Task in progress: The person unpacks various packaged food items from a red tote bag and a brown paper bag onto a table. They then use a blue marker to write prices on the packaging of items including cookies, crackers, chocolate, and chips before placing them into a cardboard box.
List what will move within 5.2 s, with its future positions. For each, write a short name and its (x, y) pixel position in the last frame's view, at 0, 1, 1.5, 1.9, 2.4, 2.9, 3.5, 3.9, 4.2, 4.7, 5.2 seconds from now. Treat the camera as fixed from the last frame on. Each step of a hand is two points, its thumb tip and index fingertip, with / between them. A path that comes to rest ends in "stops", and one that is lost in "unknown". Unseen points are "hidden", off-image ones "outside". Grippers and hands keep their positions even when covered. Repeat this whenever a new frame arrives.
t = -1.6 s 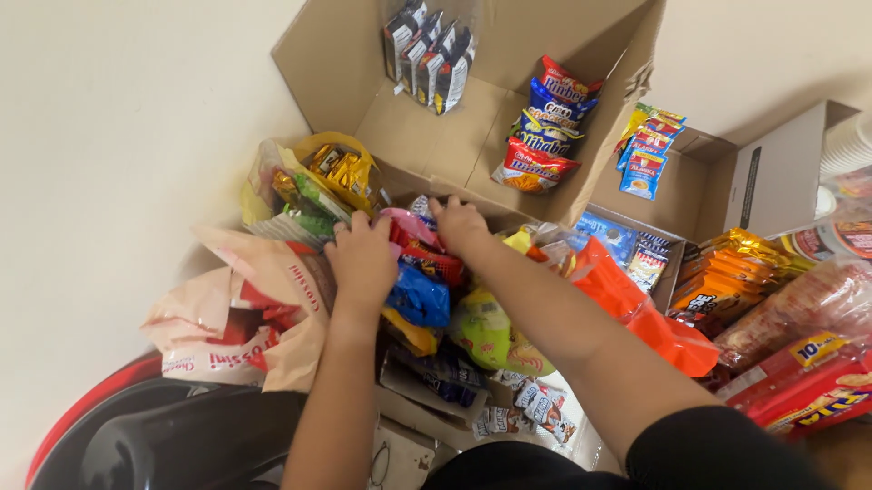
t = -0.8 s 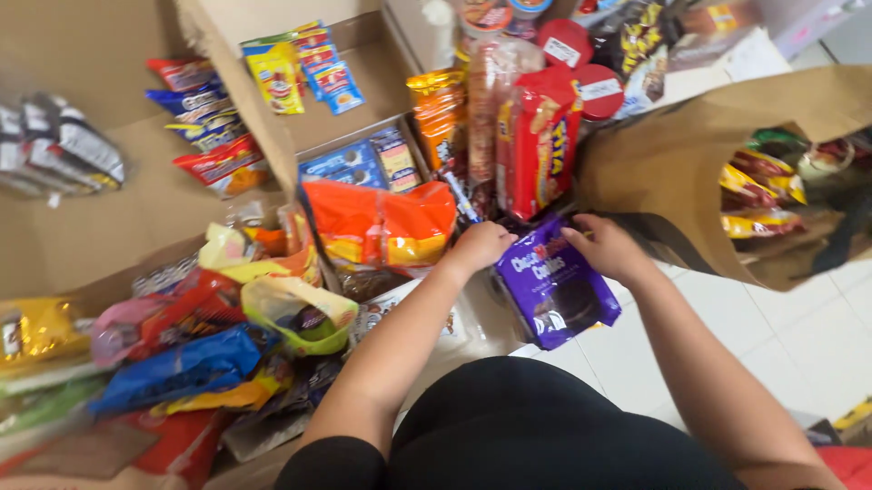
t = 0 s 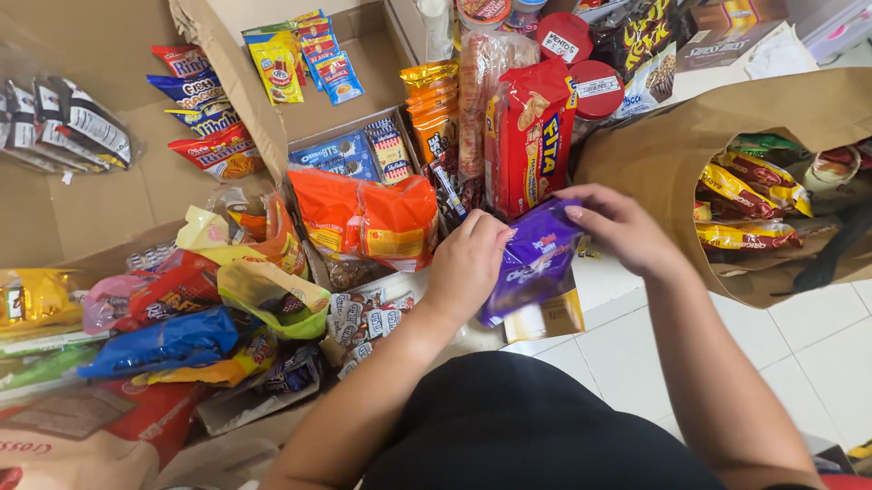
purple Choco cookies pack: (531, 259) (517, 272) (529, 258) (528, 254) (519, 234) (493, 249) (402, 320) stops
red Fita crackers pack: (531, 136) (531, 136) (531, 136) (531, 136) (530, 141) (542, 146) (499, 94) (439, 208) (451, 211) (457, 271) (468, 295)
left hand: (508, 234)/(500, 235) (504, 272)/(519, 236) (529, 250)/(532, 242) (525, 255)/(524, 236) (522, 277)/(505, 218) (496, 222)/(483, 219) (461, 84)/(452, 18) (418, 174)/(418, 138) (424, 198)/(406, 191) (430, 267)/(439, 259) (429, 305)/(432, 300)
right hand: (567, 213)/(557, 204) (549, 221)/(550, 218) (558, 206)/(562, 193) (547, 266)/(558, 225) (548, 113)/(543, 91) (563, 86)/(556, 82) (558, 1)/outside (439, 142)/(410, 148) (435, 175)/(432, 145) (464, 273)/(463, 253) (506, 311)/(502, 295)

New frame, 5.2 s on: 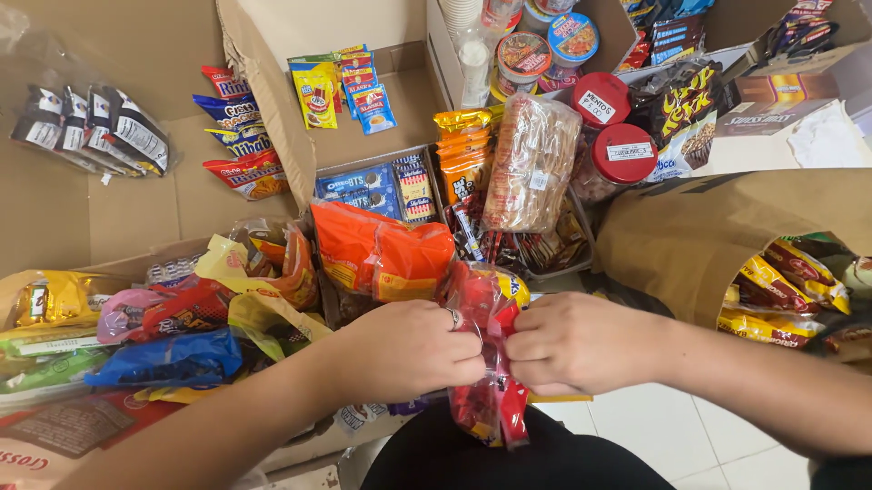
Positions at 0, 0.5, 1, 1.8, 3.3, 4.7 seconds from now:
red Fita crackers pack: (486, 351) (484, 336) (475, 318) (482, 311) (23, 157) (117, 330)
blue snack bag: (169, 359) (169, 359) (169, 359) (169, 359) (237, 337) (232, 339)
red wafer bag: (184, 310) (184, 310) (184, 310) (184, 310) (234, 288) (219, 286)
pink snack bag: (125, 313) (125, 313) (125, 313) (125, 313) hidden (194, 299)
left hand: (451, 377)/(455, 373) (446, 346)/(451, 329) (441, 331)/(455, 306) (469, 323)/(462, 294) (216, 283)/(172, 291) (167, 310)/(112, 292)
right hand: (532, 393)/(529, 376) (519, 356)/(531, 335) (516, 356)/(516, 334) (523, 351)/(511, 332) (41, 117)/(25, 87) (125, 231)/(36, 196)

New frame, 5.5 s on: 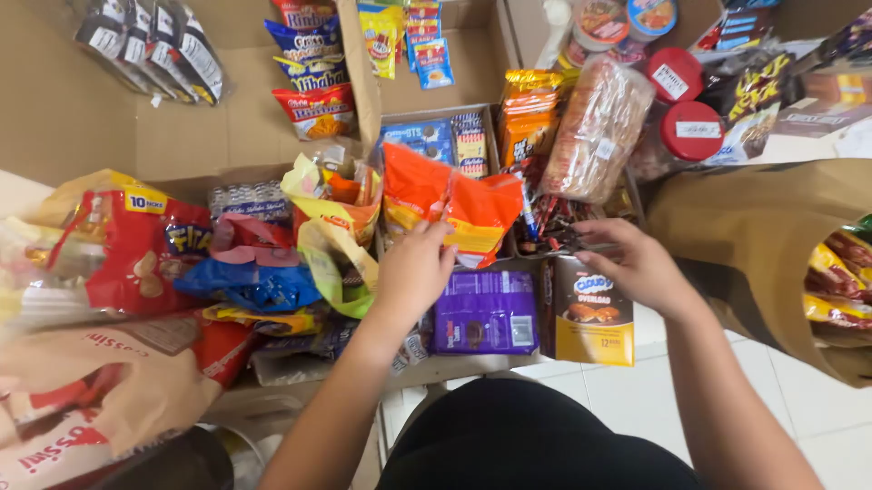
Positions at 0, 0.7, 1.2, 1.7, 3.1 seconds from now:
clear pack of brown biscuits: (597, 129) (597, 129) (581, 144) (640, 150) (669, 268)
left hand: (456, 248)/(451, 233) (529, 177)/(525, 165) (596, 101)/(574, 93) (625, 175)/(618, 128) (663, 254)/(651, 234)
right hand: (583, 256)/(580, 227) (628, 159)/(652, 140) (600, 155)/(612, 138) (665, 171)/(694, 118) (727, 264)/(696, 228)

